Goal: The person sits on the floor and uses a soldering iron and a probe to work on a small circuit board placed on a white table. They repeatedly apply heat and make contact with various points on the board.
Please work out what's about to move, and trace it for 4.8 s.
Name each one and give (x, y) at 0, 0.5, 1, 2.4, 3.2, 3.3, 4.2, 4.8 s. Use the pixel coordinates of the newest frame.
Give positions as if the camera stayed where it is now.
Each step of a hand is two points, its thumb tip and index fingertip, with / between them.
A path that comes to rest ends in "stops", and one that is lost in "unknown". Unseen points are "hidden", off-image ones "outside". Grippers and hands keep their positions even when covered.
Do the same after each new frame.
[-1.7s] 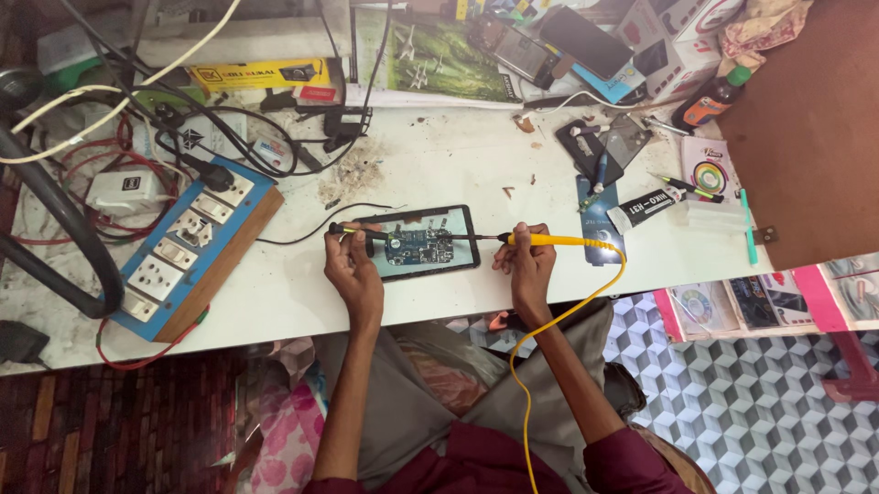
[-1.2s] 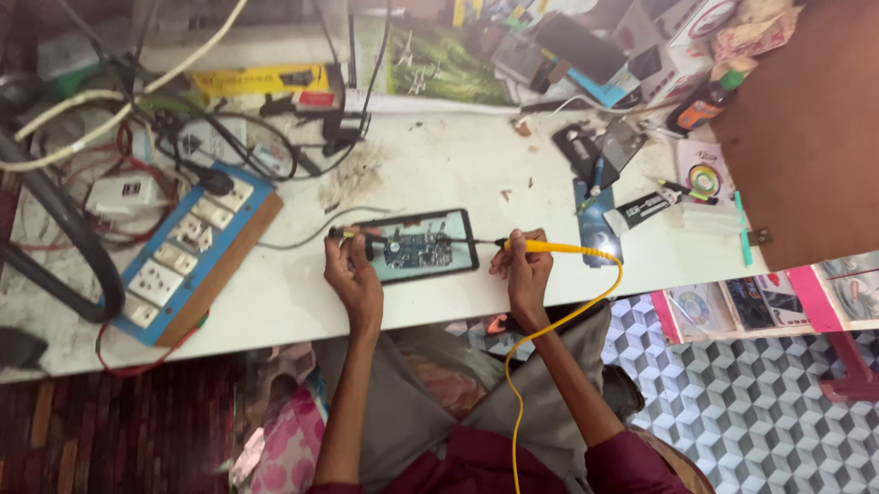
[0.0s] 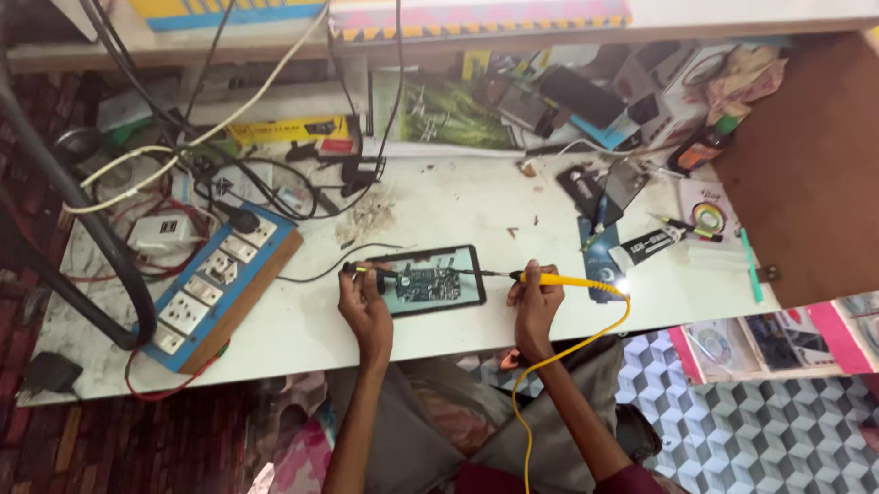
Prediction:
yellow soldering iron: (544, 279) (540, 280) (536, 281) (483, 255) (481, 249) (486, 249) (551, 260) (548, 293)
right hand: (531, 263)/(526, 281) (527, 265)/(523, 281) (522, 266)/(521, 281) (453, 259)/(475, 258) (457, 256)/(476, 256) (458, 255)/(475, 258) (539, 245)/(529, 257) (534, 277)/(531, 292)

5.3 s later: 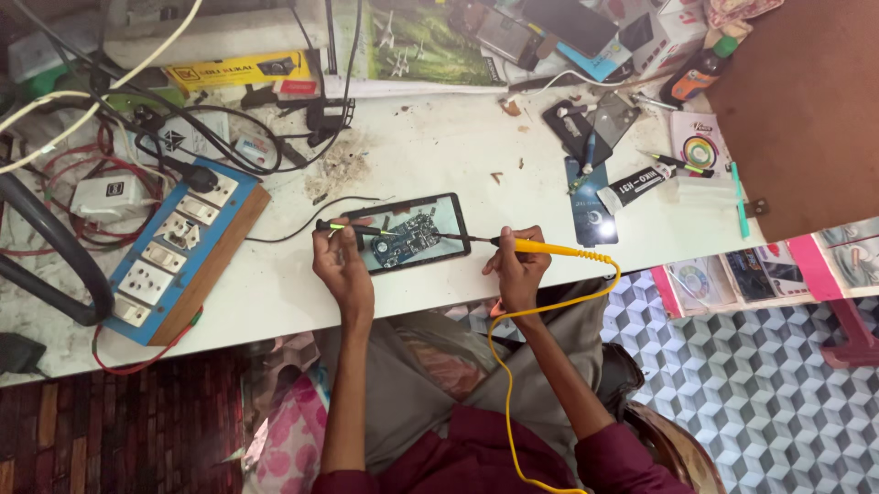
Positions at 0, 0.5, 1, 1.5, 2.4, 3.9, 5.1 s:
yellow soldering iron: (525, 246) (528, 249) (521, 247) (522, 250) (524, 250) (535, 240) (501, 231)
left hand: (347, 229)/(347, 226) (352, 225)/(354, 221) (346, 227)/(347, 222) (353, 235)/(357, 232) (353, 229)/(354, 224) (360, 237)/(360, 233) (361, 238)/(362, 235)
right hand: (507, 227)/(509, 240) (506, 231)/(509, 246) (501, 232)/(502, 246) (503, 232)/(505, 245) (503, 231)/(506, 245) (519, 222)/(515, 240) (476, 216)/(489, 234)

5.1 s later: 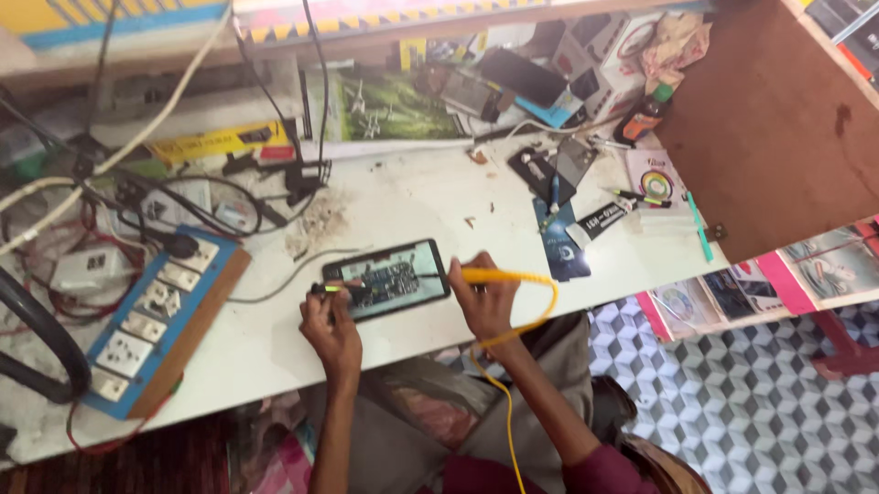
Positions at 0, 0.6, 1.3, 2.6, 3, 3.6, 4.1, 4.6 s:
yellow soldering iron: (477, 274) (467, 251) (465, 248) (518, 276) (500, 279) (497, 276) (499, 415) (520, 297)
black and green probe tool: (338, 288) (338, 289) (339, 288) (338, 290) (333, 290) (324, 298) (328, 300) (325, 293)
left hand: (342, 291)/(343, 288) (343, 290)/(344, 286) (342, 288)/(343, 284) (343, 290)/(343, 287) (337, 294)/(338, 290) (320, 293)/(331, 291) stops
right hand: (451, 262)/(465, 278) (439, 249)/(463, 262) (437, 245)/(463, 260) (500, 261)/(497, 278) (479, 267)/(481, 278) (479, 266)/(480, 275) (608, 387)/(620, 375) (491, 271)/(493, 285)

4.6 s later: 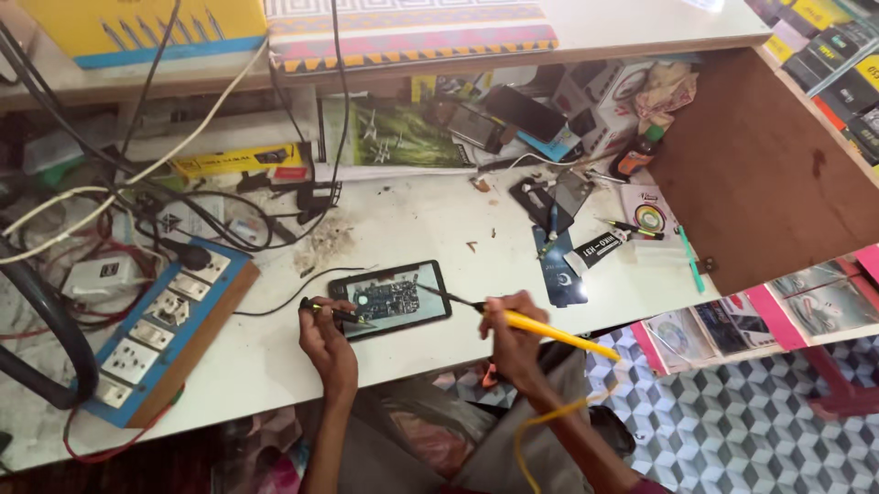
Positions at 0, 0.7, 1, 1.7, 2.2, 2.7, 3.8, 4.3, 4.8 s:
yellow soldering iron: (519, 321) (498, 293) (511, 294) (506, 302) (508, 301) (507, 304) (511, 309) (464, 270) (462, 288)
right hand: (492, 295)/(494, 308) (477, 283)/(474, 289) (498, 281)/(489, 296) (488, 287)/(487, 305) (489, 286)/(490, 301) (490, 288)/(488, 306) (493, 294)/(495, 311) (439, 269)/(459, 281) (437, 287)/(457, 289)

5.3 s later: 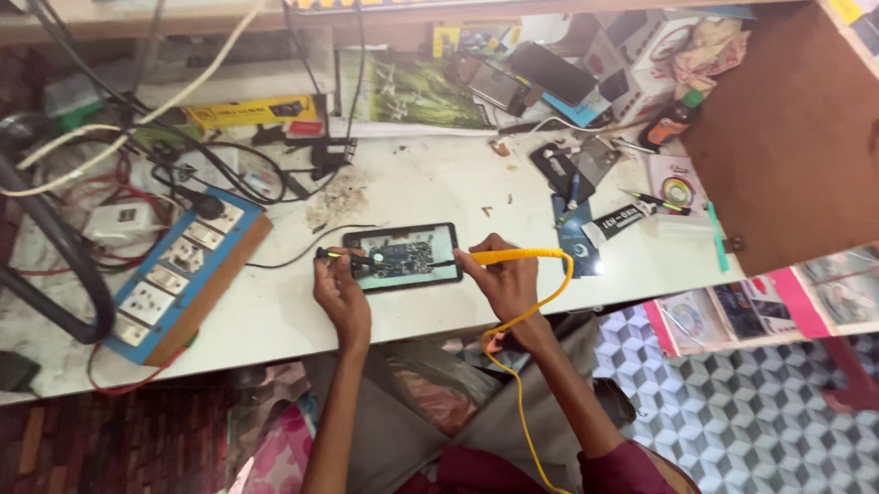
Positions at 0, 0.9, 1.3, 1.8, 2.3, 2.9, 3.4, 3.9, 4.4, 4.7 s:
yellow soldering iron: (486, 257) (488, 240) (534, 261) (528, 267) (527, 265) (502, 234) (502, 222) (536, 267) (527, 267) (525, 266)
right hand: (458, 256)/(474, 263) (464, 231)/(477, 249) (523, 243)/(516, 260) (512, 250)/(508, 267) (511, 250)/(508, 267) (477, 227)/(490, 243) (480, 219)/(488, 232) (523, 252)/(519, 269) (510, 251)/(510, 269) (509, 250)/(509, 268)

